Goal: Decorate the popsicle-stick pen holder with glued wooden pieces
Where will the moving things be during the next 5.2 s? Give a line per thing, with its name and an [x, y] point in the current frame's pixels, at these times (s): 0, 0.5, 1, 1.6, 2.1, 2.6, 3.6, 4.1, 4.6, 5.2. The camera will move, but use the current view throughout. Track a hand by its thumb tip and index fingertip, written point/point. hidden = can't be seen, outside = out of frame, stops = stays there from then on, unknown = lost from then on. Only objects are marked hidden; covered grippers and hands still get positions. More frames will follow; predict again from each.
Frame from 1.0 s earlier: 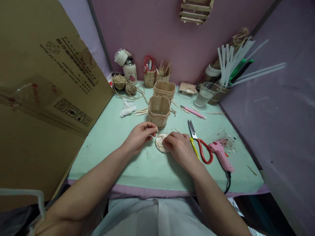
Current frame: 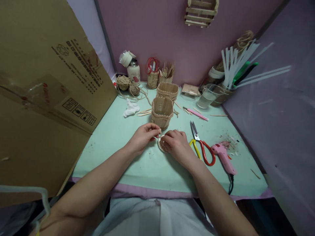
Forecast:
small pale wooden piece: [158, 137] [160, 138] [165, 136] [165, 136] [164, 136] [165, 136] stops
left hand: [163, 131]/[160, 131] [165, 132]/[162, 133] [168, 135]/[164, 135] [168, 135]/[164, 135] [168, 135]/[165, 135] [168, 135]/[164, 135] [168, 140]/[167, 140] [170, 139]/[167, 139] [173, 141]/[169, 142] [171, 137]/[167, 138]
right hand: [166, 141]/[163, 145] [169, 135]/[167, 135] [168, 135]/[166, 133] [167, 135]/[165, 135] [168, 136]/[165, 134] [169, 135]/[168, 134] [169, 137]/[170, 137] [168, 136]/[167, 136] [168, 140]/[168, 139] [168, 134]/[167, 136]

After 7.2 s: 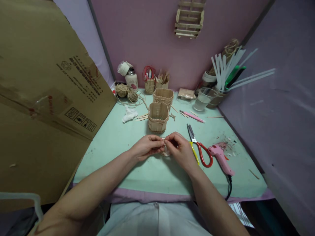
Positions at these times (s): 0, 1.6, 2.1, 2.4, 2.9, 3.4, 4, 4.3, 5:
small pale wooden piece: [164, 141] [158, 135] [159, 135] [161, 139] [159, 140] [157, 137] [157, 137] [158, 137] [161, 137]
left hand: [166, 142]/[164, 143] [162, 134]/[158, 134] [162, 135]/[159, 136] [165, 141]/[162, 140] [162, 138]/[160, 140] [161, 134]/[157, 138] [161, 134]/[157, 138] [162, 135]/[158, 138] [163, 135]/[161, 138]
right hand: [166, 141]/[166, 143] [250, 156]/[263, 140] [165, 138]/[163, 139] [164, 137]/[163, 140] [165, 137]/[164, 140] [162, 145]/[159, 148] [161, 146]/[159, 148] [165, 138]/[164, 138] [163, 136]/[163, 136]

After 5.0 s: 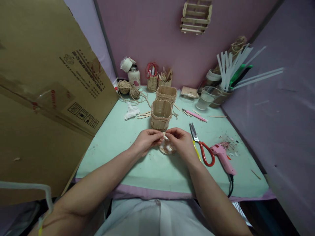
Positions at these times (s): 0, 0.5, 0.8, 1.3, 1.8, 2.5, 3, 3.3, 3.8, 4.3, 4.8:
pink hot glue gun: [222, 157] [222, 157] [222, 157] [222, 157] [222, 157] [222, 157] [222, 157] [222, 157] [221, 154] [207, 155] [199, 154]
small pale wooden piece: [163, 135] [164, 135] [164, 135] [163, 135] [164, 136] [167, 139] stops
small pale wooden piece: [166, 138] [166, 138] [166, 138] [165, 138] [166, 137] [170, 140] [183, 154] [183, 164] [179, 161] stops
left hand: [166, 133]/[164, 135] [167, 133]/[164, 135] [167, 135]/[164, 135] [167, 135]/[163, 135] [167, 137]/[165, 138] [169, 138]/[167, 136] [172, 139]/[170, 138] [173, 139]/[170, 139] [171, 137]/[168, 138] [169, 135]/[167, 137] [170, 138]/[168, 138]
right hand: [166, 133]/[165, 134] [166, 134]/[165, 133] [166, 133]/[166, 133] [166, 133]/[165, 132] [166, 136]/[165, 136] [171, 135]/[171, 138] [186, 152]/[181, 153] [187, 163]/[184, 166] [216, 154]/[221, 155] [210, 158]/[198, 160] [201, 159]/[188, 162]

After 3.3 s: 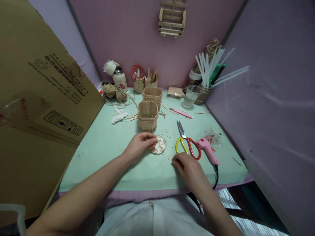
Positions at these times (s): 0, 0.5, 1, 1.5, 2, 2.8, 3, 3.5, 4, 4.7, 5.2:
pink hot glue gun: [208, 149] [207, 147] [191, 150] [183, 150] [182, 150] [182, 151] [181, 151] [181, 151] [206, 141] [201, 148] [201, 148]
right hand: [175, 160]/[173, 163] [202, 148]/[207, 148] [194, 153]/[185, 156] [185, 155]/[176, 159] [185, 154]/[175, 159] [184, 154]/[179, 164] [185, 155]/[181, 166] [183, 155]/[184, 167] [201, 145]/[204, 145] [175, 158]/[176, 160] [170, 156]/[169, 159]

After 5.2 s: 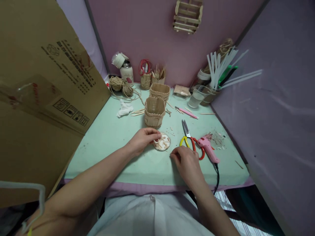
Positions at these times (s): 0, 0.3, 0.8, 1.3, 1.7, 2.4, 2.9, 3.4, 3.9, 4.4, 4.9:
small pale wooden piece: [171, 155] [163, 134] [159, 132] [158, 132] [158, 133] [160, 135] [159, 136] stops
right hand: [174, 153]/[172, 156] [165, 133]/[165, 133] [160, 131]/[159, 132] [159, 132]/[159, 133] [159, 132]/[159, 134] [161, 131]/[161, 134] [160, 132]/[160, 135] [160, 133]/[161, 138] [160, 134]/[161, 138] [160, 133]/[162, 138] [163, 135]/[164, 139]

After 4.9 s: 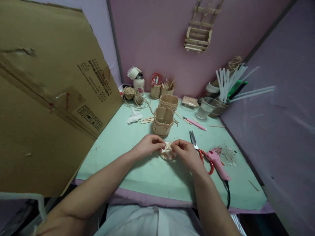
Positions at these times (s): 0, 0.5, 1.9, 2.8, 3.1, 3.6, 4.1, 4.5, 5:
pink hot glue gun: [218, 163] [218, 163] [215, 158] [217, 166] [215, 166] [213, 165] [213, 163] [226, 154] hidden
small pale wooden piece: [165, 145] [168, 151] [176, 156] [178, 159] [178, 160] [178, 161] [178, 160] [168, 140] [160, 134]
small pale wooden piece: [166, 146] [169, 153] hidden [179, 160] [179, 161] [179, 162] [179, 161] [169, 140] [161, 134]
left hand: [168, 146]/[166, 147] [168, 153]/[167, 155] [172, 158]/[176, 158] [173, 160]/[177, 161] [173, 161]/[177, 161] [173, 161]/[177, 162] [173, 161]/[177, 162] [167, 141]/[168, 141] [160, 134]/[158, 135]
right hand: [171, 145]/[172, 149] [172, 152]/[172, 156] [215, 163]/[216, 161] [219, 167]/[213, 179] [218, 166]/[212, 180] [216, 166]/[212, 180] [218, 168]/[212, 179] [224, 157]/[221, 154] [204, 147]/[205, 135]

